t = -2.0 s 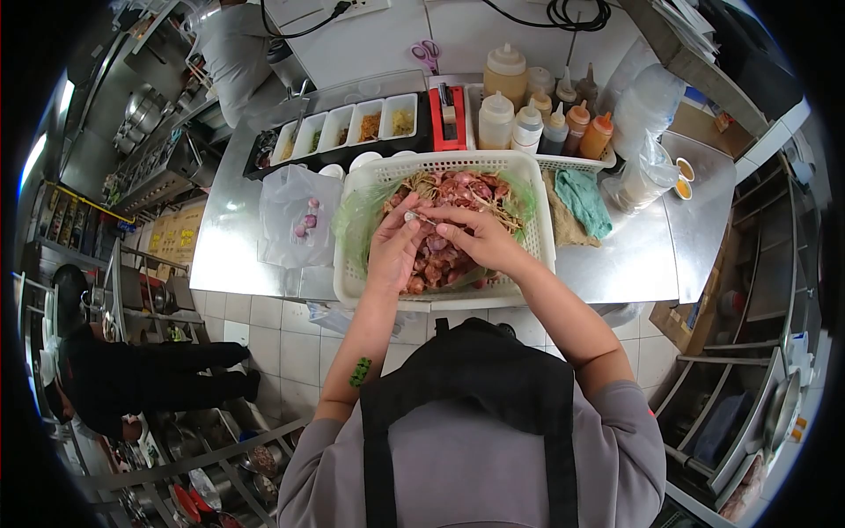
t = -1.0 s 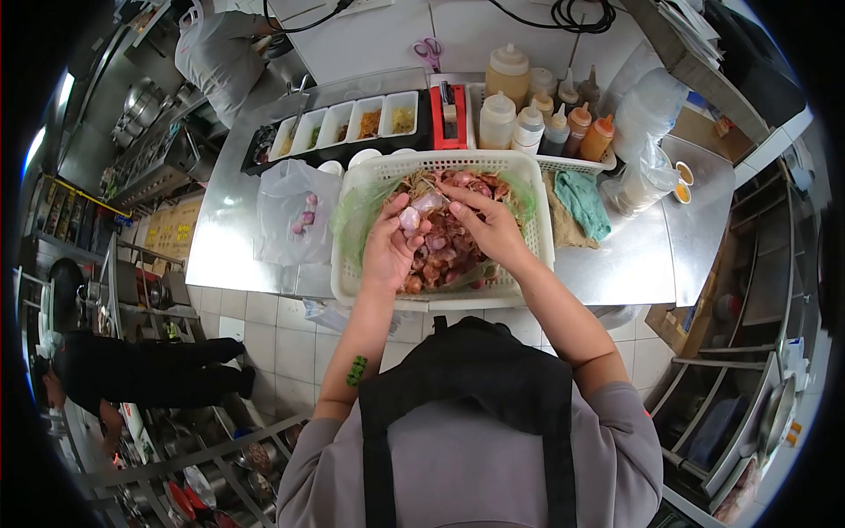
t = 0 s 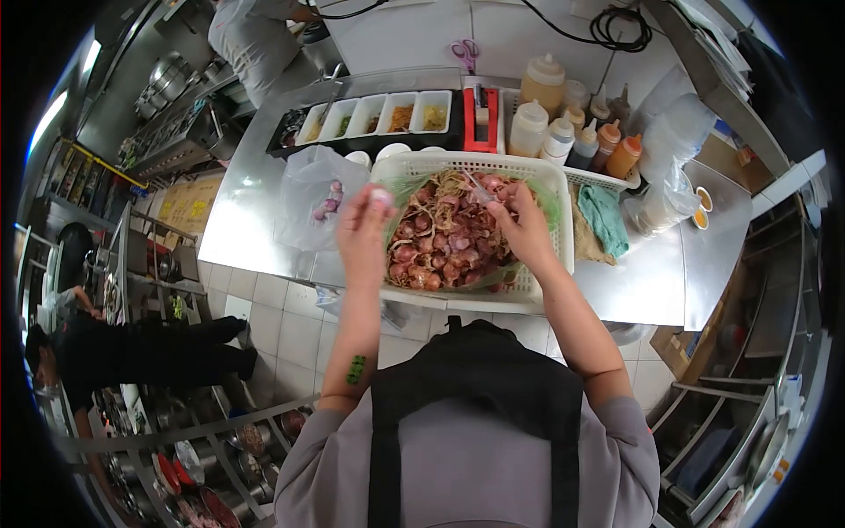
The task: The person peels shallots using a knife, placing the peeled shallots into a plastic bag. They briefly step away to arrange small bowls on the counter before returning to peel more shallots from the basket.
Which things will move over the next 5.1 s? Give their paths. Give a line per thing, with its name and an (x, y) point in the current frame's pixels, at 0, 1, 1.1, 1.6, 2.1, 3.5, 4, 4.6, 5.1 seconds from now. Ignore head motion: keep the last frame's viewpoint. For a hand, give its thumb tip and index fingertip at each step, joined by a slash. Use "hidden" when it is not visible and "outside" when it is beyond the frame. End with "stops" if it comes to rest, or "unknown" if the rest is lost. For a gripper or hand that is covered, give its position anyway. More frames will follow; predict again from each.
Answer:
small knife with brown handle: (486, 197) (469, 260) (467, 277) (469, 216) (457, 204) (469, 192) (456, 206) stops
reddish purple shallot: hidden (403, 257) (402, 255) (405, 214) (432, 206) (432, 195) (433, 205) (442, 210) (447, 210)
left hand: (375, 203)/(373, 187) (410, 262)/(401, 250) (413, 258)/(403, 250) (404, 220)/(408, 202) (430, 201)/(436, 191) (422, 196)/(431, 184) (428, 201)/(436, 183) (442, 209)/(450, 199) (445, 212)/(447, 194)
right hand: (492, 205)/(502, 194) (461, 245)/(457, 237) (455, 263)/(448, 254) (460, 199)/(451, 189) (463, 214)/(458, 185) (475, 195)/(466, 182) (463, 214)/(456, 186) (458, 212)/(457, 200) (459, 206)/(464, 205)

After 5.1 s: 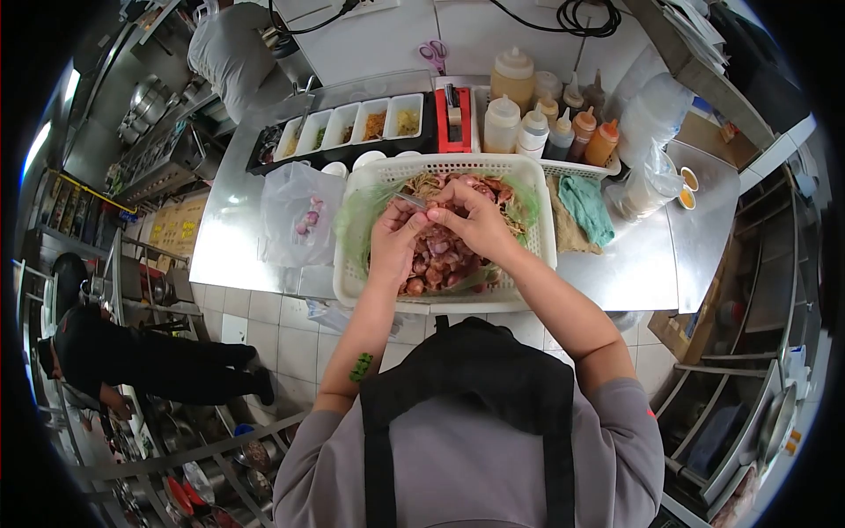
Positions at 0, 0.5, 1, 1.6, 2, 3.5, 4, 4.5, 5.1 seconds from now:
small knife with brown handle: (425, 207) (445, 199) (431, 204) (429, 198) (426, 209) (436, 203) (430, 213) (439, 201) (437, 204)
left hand: (418, 217)/(419, 198) (418, 213)/(421, 195) (404, 208)/(402, 188) (412, 212)/(412, 196) (405, 210)/(405, 193) (408, 213)/(415, 196) (411, 214)/(413, 197) (418, 214)/(420, 201) (418, 218)/(415, 197)
right hand: (431, 211)/(436, 208) (448, 197)/(451, 205) (439, 209)/(430, 188) (436, 207)/(431, 193) (432, 215)/(426, 195) (445, 211)/(442, 217) (438, 222)/(427, 198) (446, 207)/(437, 192) (445, 213)/(434, 200)

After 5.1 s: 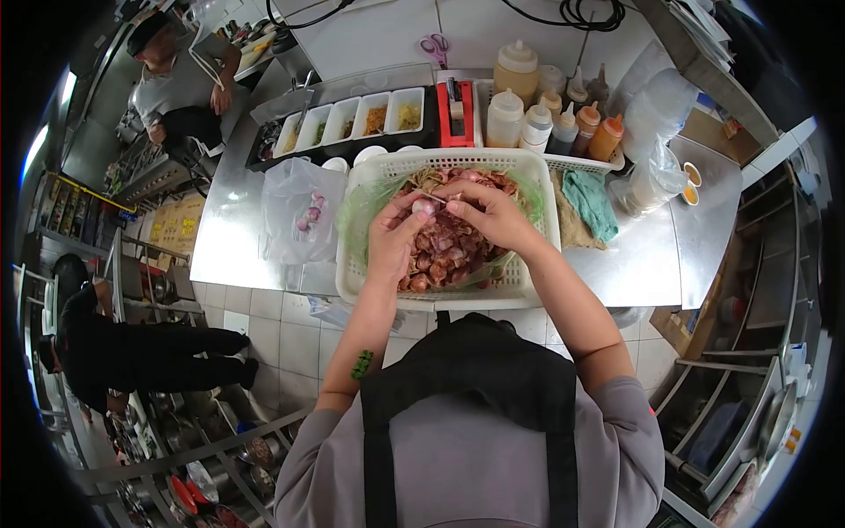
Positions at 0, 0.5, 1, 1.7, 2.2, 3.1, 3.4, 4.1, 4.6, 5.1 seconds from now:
left hand: (421, 214)/(419, 193) (412, 209)/(409, 193) (418, 213)/(412, 198) (409, 209)/(410, 192) (417, 216)/(418, 196) (408, 211)/(410, 192) (407, 206)/(411, 186) (415, 212)/(403, 186) (424, 216)/(405, 189) (424, 217)/(408, 191)

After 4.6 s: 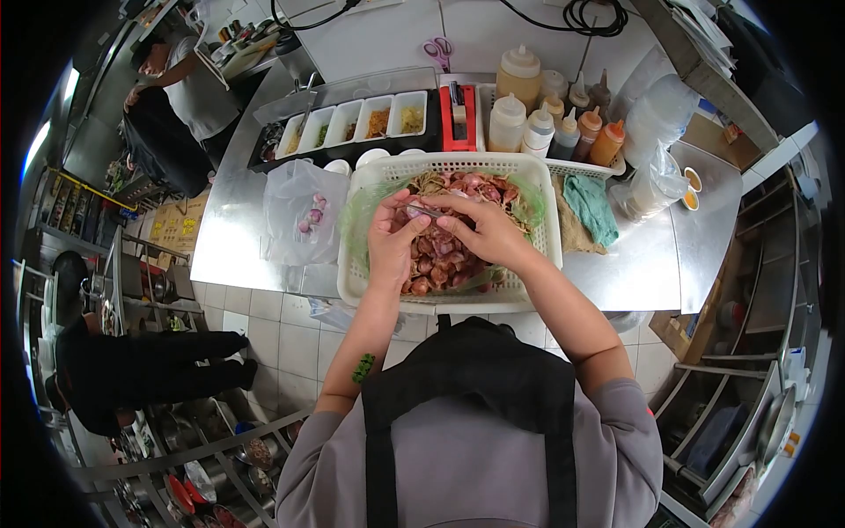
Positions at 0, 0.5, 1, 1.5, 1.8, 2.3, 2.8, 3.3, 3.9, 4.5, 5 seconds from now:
small knife with brown handle: (432, 215) (431, 212) (444, 197) (433, 213) (436, 209) (432, 215) (446, 202) (433, 207) (432, 213) (447, 199) (432, 214)
right hand: (442, 224)/(431, 202) (440, 223)/(432, 205) (450, 205)/(442, 192) (438, 221)/(435, 197) (442, 219)/(433, 199) (438, 225)/(434, 206) (450, 208)/(447, 191) (441, 219)/(436, 203) (439, 224)/(430, 204) (452, 207)/(446, 193) (440, 225)/(430, 204)

